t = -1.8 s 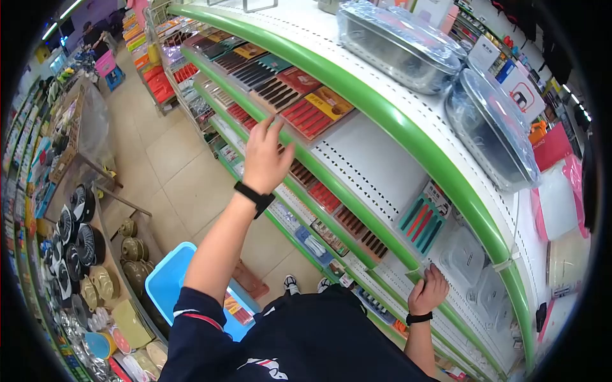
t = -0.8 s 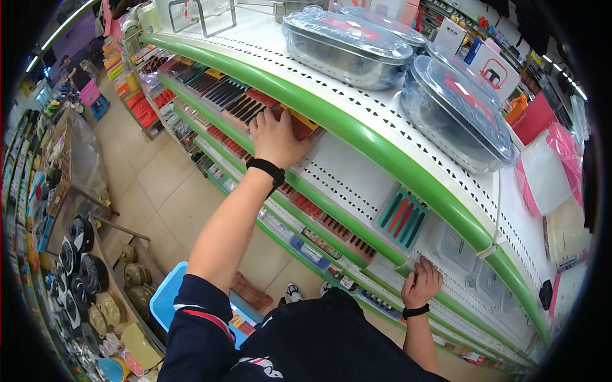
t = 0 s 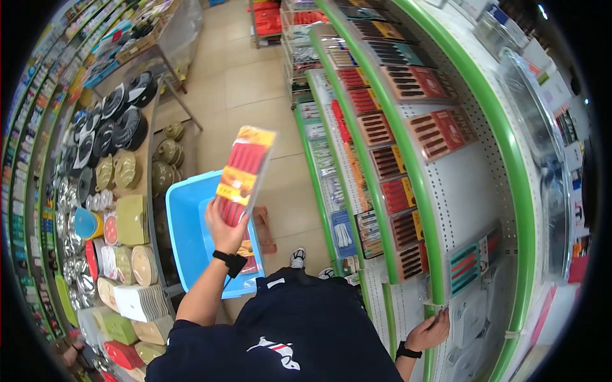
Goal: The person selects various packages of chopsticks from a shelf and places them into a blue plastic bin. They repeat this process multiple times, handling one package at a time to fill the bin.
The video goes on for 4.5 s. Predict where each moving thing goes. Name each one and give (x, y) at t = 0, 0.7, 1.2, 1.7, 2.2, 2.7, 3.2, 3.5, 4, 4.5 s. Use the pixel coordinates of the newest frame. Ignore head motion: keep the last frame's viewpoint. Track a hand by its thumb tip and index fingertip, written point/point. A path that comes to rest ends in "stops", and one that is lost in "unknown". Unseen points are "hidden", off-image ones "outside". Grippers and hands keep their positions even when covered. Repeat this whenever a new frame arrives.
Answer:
red chopstick pack with yellow label: (243, 174) (230, 244) (239, 238) (247, 255) (247, 255) (247, 255) (247, 255) (247, 255) (247, 255) hidden
brown chopstick pack with red label: (443, 132) (443, 132) (443, 132) (443, 132) (445, 137) (455, 140) (417, 156) (244, 197) (227, 240) (240, 240)
left hand: (247, 217)/(220, 196) (240, 260)/(222, 262) (248, 261)/(237, 256) (338, 170)/(336, 150) (441, 162)/(436, 114) (446, 158)/(450, 119) (369, 200)/(369, 154) (250, 239)/(225, 222) (239, 262)/(218, 259) (248, 267)/(238, 263)

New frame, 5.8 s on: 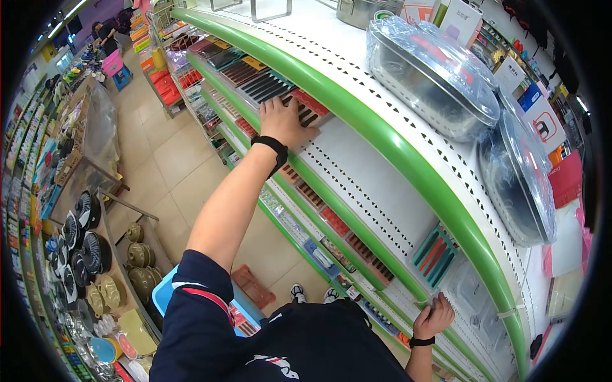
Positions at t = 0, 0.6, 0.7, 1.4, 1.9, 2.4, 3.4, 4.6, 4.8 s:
black chopstick pack with red label: (305, 107) (297, 112) (288, 120) (187, 299) (224, 313) (230, 311) hidden (235, 319) (235, 319)
reddish-brown chopstick pack with red label: hidden hidden hidden (308, 108) (308, 108) (308, 108) (308, 107) (295, 116) (253, 144)
left hand: (314, 133)/(295, 101) (298, 142)/(284, 98) (282, 159)/(262, 118) (208, 322)/(186, 323) (246, 328)/(225, 330) (250, 327)/(244, 326) (306, 126)/(288, 100) (302, 144)/(283, 107) (258, 189)/(230, 154)
right hand: (429, 306)/(436, 300) (429, 306)/(436, 300) (430, 307)/(437, 301) (432, 304)/(439, 296) (430, 306)/(437, 297) (428, 309)/(435, 297) (429, 312)/(437, 302) (368, 257)/(383, 229) (368, 257)/(382, 228)

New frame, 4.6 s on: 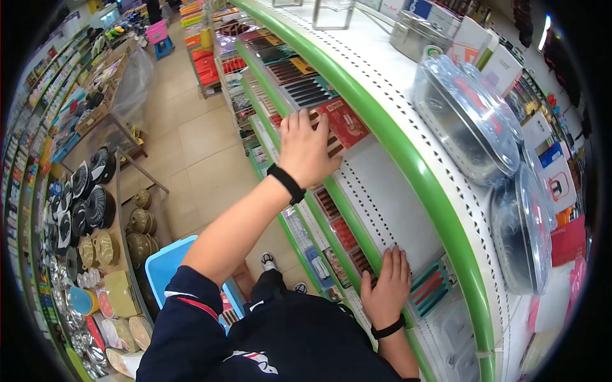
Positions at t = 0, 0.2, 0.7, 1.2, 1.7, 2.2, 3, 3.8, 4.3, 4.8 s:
reddish-brown chopstick pack with red label: (335, 127) (299, 142) (182, 280) (212, 297) (214, 293) (218, 297) stops
black chopstick pack with pale teal label: (310, 92) (310, 92) (310, 92) (310, 92) (310, 92) (310, 92) (318, 88) (319, 93) (284, 110) (174, 256)
left hand: (334, 154)/(324, 116) (283, 187)/(265, 147) (204, 304)/(182, 300) (233, 318)/(211, 315) (223, 301)/(212, 294) (250, 155)/(240, 137) (323, 112)/(308, 85) (326, 122)/(306, 85) (283, 152)/(259, 116) (198, 283)/(171, 279)

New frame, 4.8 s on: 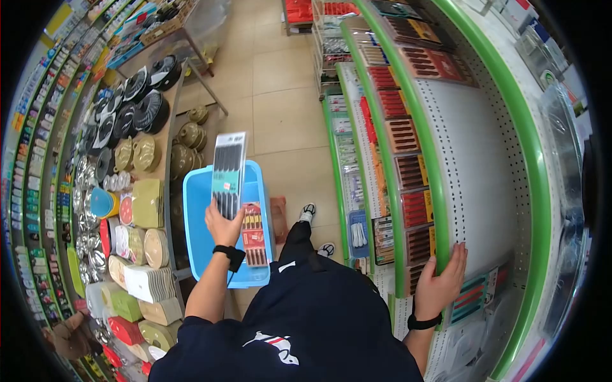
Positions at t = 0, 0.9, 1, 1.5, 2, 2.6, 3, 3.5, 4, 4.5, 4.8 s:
black chopstick pack with pale teal label: (228, 175) (253, 229) (254, 225) (255, 232) (255, 232) (255, 232) (255, 232) (255, 232) (255, 232) hidden hidden
brown gold-tipped chopstick pack with red label: (438, 66) (438, 66) (438, 66) (438, 66) (434, 65) (441, 59) (382, 79) (232, 176) (242, 226) (251, 226) (254, 235)
left hand: (241, 212)/(213, 199) (259, 251)/(243, 241) (255, 232)/(242, 224) (395, 68)/(390, 44) (433, 89)/(426, 50) (427, 86)/(424, 45) (346, 130)/(338, 86) (248, 209)/(223, 203) (255, 250)/(232, 245) (253, 244)/(245, 238) (267, 158)/(261, 147)

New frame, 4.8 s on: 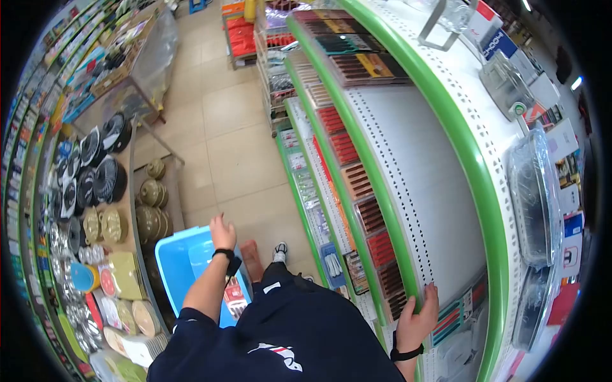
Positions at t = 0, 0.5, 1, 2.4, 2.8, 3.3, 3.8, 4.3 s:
dark chopstick pack with yellow label: (368, 68) (368, 68) (366, 67) (260, 190) (201, 279) (226, 291) (234, 301) (234, 301)
left hand: (229, 224)/(221, 214) (355, 65)/(342, 41) (372, 88)/(355, 61) (255, 226)/(225, 205) (219, 294)/(197, 296) (247, 312)/(222, 306) (225, 258)/(214, 247) (348, 83)/(338, 57)
right hand: (414, 300)/(429, 288) (431, 289)/(435, 285) (432, 289)/(435, 284) (412, 293)/(423, 284) (410, 296)/(421, 284) (409, 296)/(421, 282) (417, 291)/(420, 286) (426, 285)/(424, 284)

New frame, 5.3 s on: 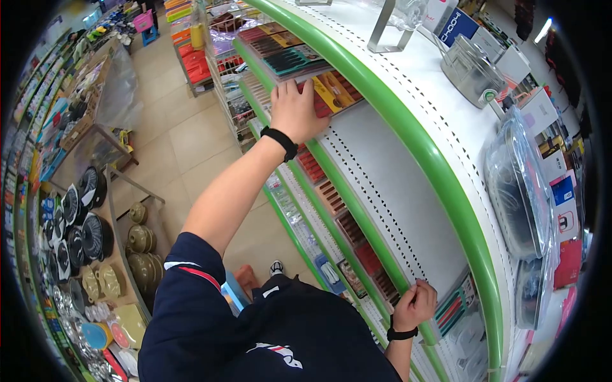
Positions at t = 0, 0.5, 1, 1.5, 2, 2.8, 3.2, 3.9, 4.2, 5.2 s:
red chopstick pack with yellow label: (329, 95) (251, 233) (207, 334) (230, 332) (229, 324) (229, 324) (229, 324) (229, 324) (229, 324) hidden
dark green pack of black chopsticks: (294, 60) (294, 60) (294, 60) (294, 60) (294, 60) (297, 56) (299, 61) (288, 63) (229, 134) (232, 320)
left hand: (324, 117)/(309, 82) (250, 248)/(216, 226) (228, 337)/(209, 339) (257, 341)/(239, 337) (216, 294)/(203, 289) (292, 64)/(274, 42) (300, 77)/(281, 55) (292, 83)/(275, 52) (225, 181)/(197, 163) (256, 340)/(228, 341)
right hand: (415, 288)/(415, 289) (403, 294)/(413, 279) (400, 298)/(412, 280) (399, 299)/(413, 280) (406, 291)/(413, 283) (415, 276)/(423, 274) (417, 276)/(422, 274) (415, 277)/(422, 275) (406, 281)/(415, 275) (399, 289)/(409, 275)

